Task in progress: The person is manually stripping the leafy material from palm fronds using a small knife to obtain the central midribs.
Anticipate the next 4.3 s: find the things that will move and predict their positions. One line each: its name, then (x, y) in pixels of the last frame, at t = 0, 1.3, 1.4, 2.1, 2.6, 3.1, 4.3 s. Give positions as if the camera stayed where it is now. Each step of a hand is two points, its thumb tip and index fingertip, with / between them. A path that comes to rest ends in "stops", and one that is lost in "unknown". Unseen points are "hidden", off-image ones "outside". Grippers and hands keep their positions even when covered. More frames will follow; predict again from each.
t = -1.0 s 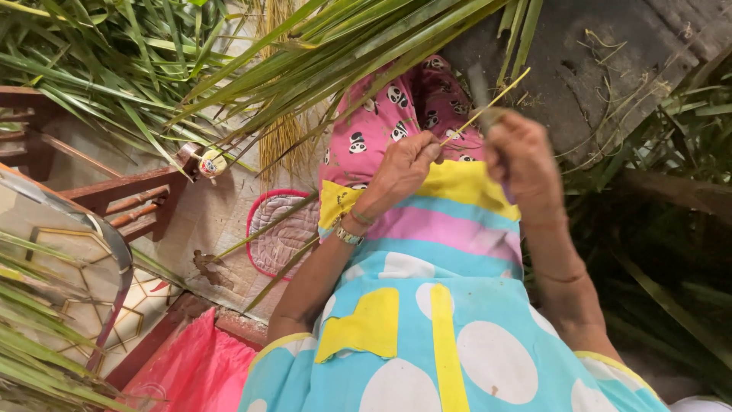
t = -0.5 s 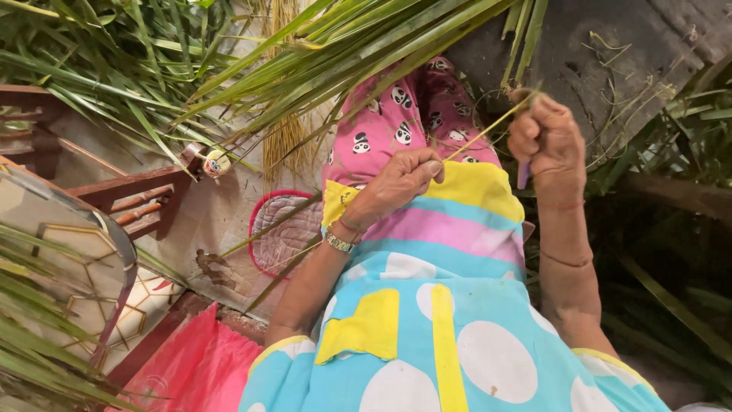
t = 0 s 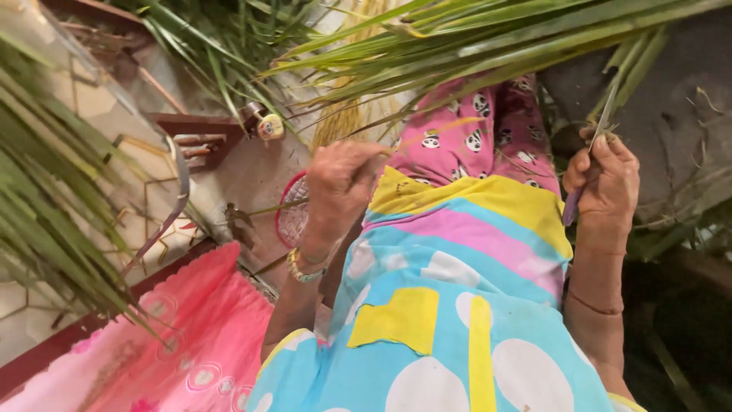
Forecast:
small knife with purple handle: (591, 149) (571, 157) (571, 158) (652, 207) (646, 181) (633, 180) (629, 180)
left hand: (384, 156)/(390, 154) (331, 169)/(332, 160) (333, 159)/(334, 152) (379, 147)/(386, 152) (514, 214)/(524, 198) (632, 122)/(642, 100) (729, 75)/(708, 74)
right hand: (597, 137)/(588, 142) (571, 144)/(563, 146) (571, 146)/(564, 147) (686, 189)/(667, 183) (658, 167)/(653, 167) (652, 165)/(637, 160) (642, 168)/(631, 166)

